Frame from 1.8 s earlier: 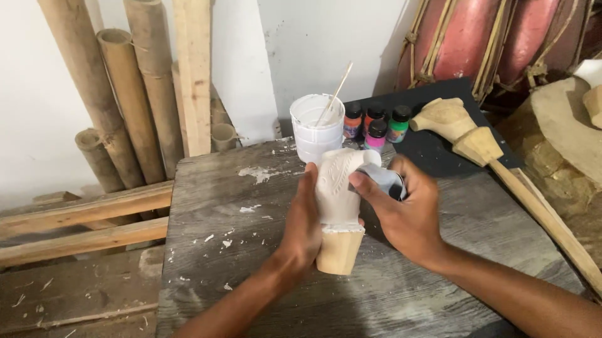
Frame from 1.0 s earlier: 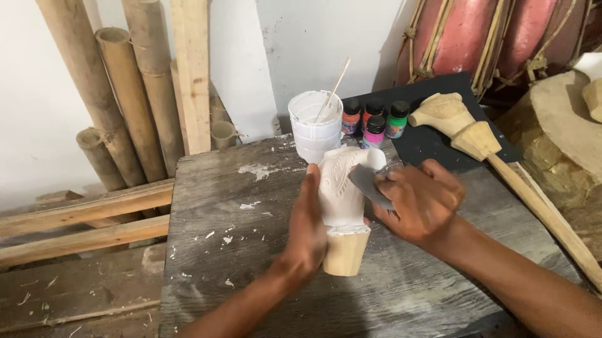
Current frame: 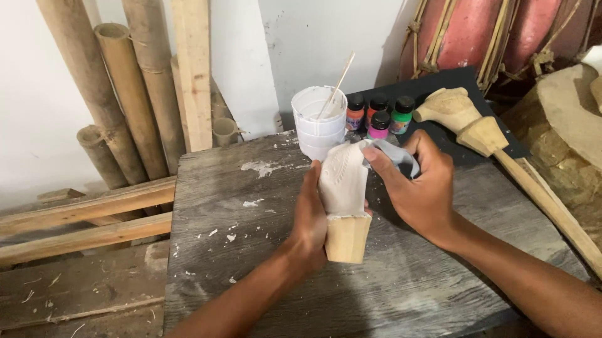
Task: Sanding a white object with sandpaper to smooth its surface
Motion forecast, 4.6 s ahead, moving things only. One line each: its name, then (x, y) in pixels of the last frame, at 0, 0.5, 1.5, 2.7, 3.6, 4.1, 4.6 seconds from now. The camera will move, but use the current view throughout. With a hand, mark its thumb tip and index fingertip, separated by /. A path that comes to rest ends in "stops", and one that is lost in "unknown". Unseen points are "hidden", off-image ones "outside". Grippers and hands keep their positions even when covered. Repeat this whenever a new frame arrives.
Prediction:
gray sandpaper piece: (395, 155) (372, 191) (369, 185) (388, 184) (389, 186) (387, 183) (377, 208)
left hand: (314, 161)/(358, 189) (301, 146)/(340, 169) (307, 147)/(341, 168) (328, 152)/(361, 165) (324, 156)/(350, 154) (314, 164)/(353, 174) (315, 145)/(355, 161)
right hand: (370, 148)/(403, 171) (348, 195)/(371, 203) (342, 186)/(372, 198) (356, 170)/(386, 189) (357, 176)/(385, 190) (357, 172)/(384, 187) (343, 203)/(373, 209)

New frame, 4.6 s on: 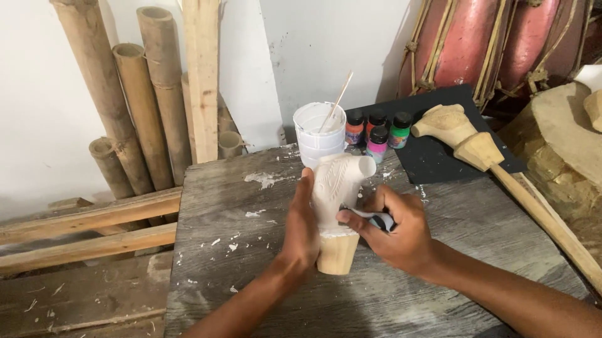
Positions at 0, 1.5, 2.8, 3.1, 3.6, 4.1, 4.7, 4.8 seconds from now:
gray sandpaper piece: (374, 219) (398, 180) (392, 179) (394, 182) (387, 187) (381, 203) (389, 195) (384, 200)
left hand: (315, 158)/(353, 173) (333, 161)/(365, 199) (344, 188)/(359, 194) (349, 182)/(359, 184) (349, 178)/(363, 191) (345, 170)/(359, 173) (347, 174)/(358, 171) (352, 176)/(366, 175)
right hand: (341, 213)/(370, 220) (386, 173)/(397, 183) (374, 175)/(382, 170) (370, 175)/(387, 177) (360, 177)/(379, 183) (355, 201)/(370, 206) (364, 183)/(378, 189) (357, 193)/(370, 199)

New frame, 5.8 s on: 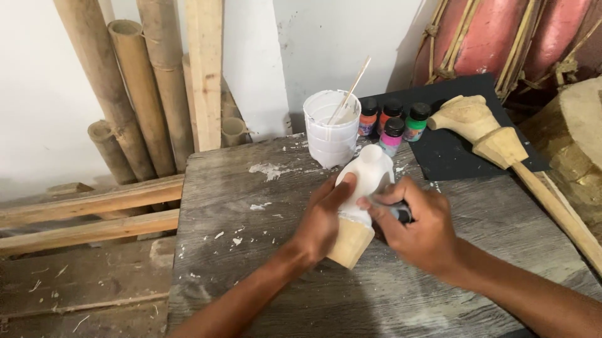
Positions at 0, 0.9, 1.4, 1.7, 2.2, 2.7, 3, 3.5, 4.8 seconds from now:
gray sandpaper piece: (392, 208) (405, 196) (396, 204) (403, 200) (401, 204) (390, 220) (409, 200) (410, 193) (404, 191)
left hand: (355, 169)/(373, 184) (358, 167)/(371, 162) (351, 169)/(355, 159) (354, 171)/(357, 161) (355, 172)/(370, 164) (349, 167)/(374, 181) (354, 169)/(375, 186) (348, 177)/(372, 180) (354, 174)/(375, 190)
right hand: (369, 201)/(383, 208) (371, 177)/(394, 189) (367, 196)/(383, 203) (376, 182)/(391, 193) (366, 192)/(389, 203) (361, 212)/(378, 220) (375, 180)/(398, 195) (372, 178)/(396, 190) (376, 179)/(397, 188)

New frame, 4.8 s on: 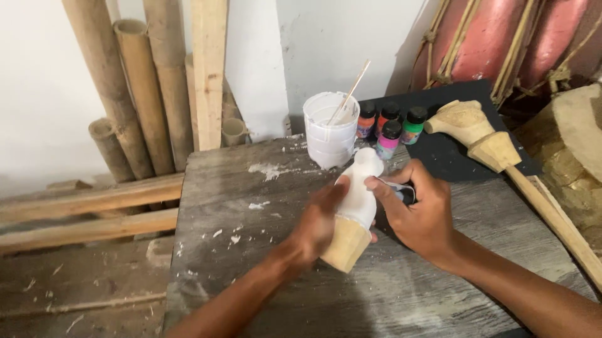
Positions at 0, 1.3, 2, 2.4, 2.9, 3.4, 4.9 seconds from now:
white-painted wooden carving: (356, 209) (341, 192) (345, 195) (341, 193) (346, 197) (350, 203) (351, 209)
gray sandpaper piece: (400, 191) (371, 176) (371, 177) (382, 194) (393, 189) stops
left hand: (351, 172)/(372, 189) (339, 170)/(359, 166) (346, 171)/(351, 160) (342, 170)/(347, 157) (343, 171)/(355, 166) (341, 172)/(363, 164) (353, 171)/(369, 190)
right hand: (373, 178)/(393, 188) (383, 197)/(359, 183) (367, 186)/(379, 139) (384, 193)/(389, 195) (382, 189)/(386, 180) (370, 192)/(378, 187) (366, 185)/(390, 195)

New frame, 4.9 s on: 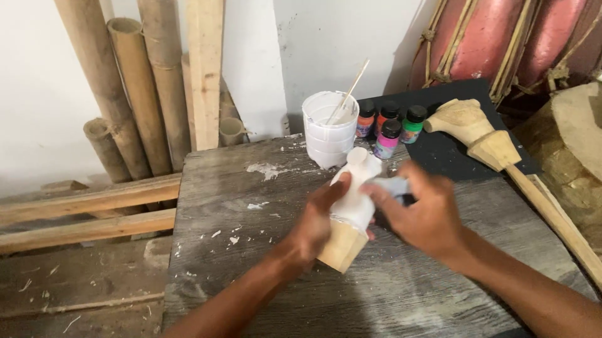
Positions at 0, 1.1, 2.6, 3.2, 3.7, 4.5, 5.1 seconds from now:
gray sandpaper piece: (393, 188) (386, 198) (379, 216) (382, 216) (388, 198) (374, 219) (404, 181)
left hand: (354, 171)/(370, 190) (348, 178)/(374, 186) (346, 168)/(367, 195) (344, 183)/(375, 195) (355, 169)/(376, 197) (349, 176)/(372, 188) (348, 166)/(371, 200)
right hand: (367, 186)/(392, 195) (367, 199)/(374, 197) (357, 212)/(381, 227) (355, 217)/(384, 223) (359, 198)/(388, 211) (352, 210)/(375, 217) (374, 178)/(407, 191)

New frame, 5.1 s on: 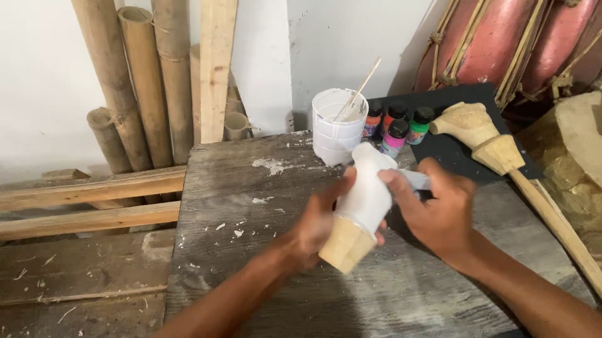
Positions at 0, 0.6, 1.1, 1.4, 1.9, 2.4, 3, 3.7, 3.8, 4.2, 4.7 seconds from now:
gray sandpaper piece: (412, 180) (414, 187) (408, 190) (385, 219) (387, 218) (390, 211) (396, 183) (392, 194) (382, 201) (381, 208) (406, 174)
left hand: (359, 163)/(380, 198) (365, 176)/(381, 211) (374, 175)/(385, 206) (361, 165)/(380, 197) (351, 169)/(375, 200) (349, 167)/(380, 203) (350, 150)/(377, 191) (346, 159)/(373, 191) (336, 157)/(367, 190) (349, 160)/(373, 192) (351, 158)/(380, 197)
right hand: (383, 176)/(414, 190) (387, 179)/(416, 197) (382, 183)/(413, 196) (359, 213)/(379, 221) (357, 209)/(384, 223) (360, 203)/(385, 217) (372, 180)/(395, 196) (365, 187)/(388, 201) (356, 193)/(378, 208) (359, 202)/(386, 217) (385, 168)/(412, 188)

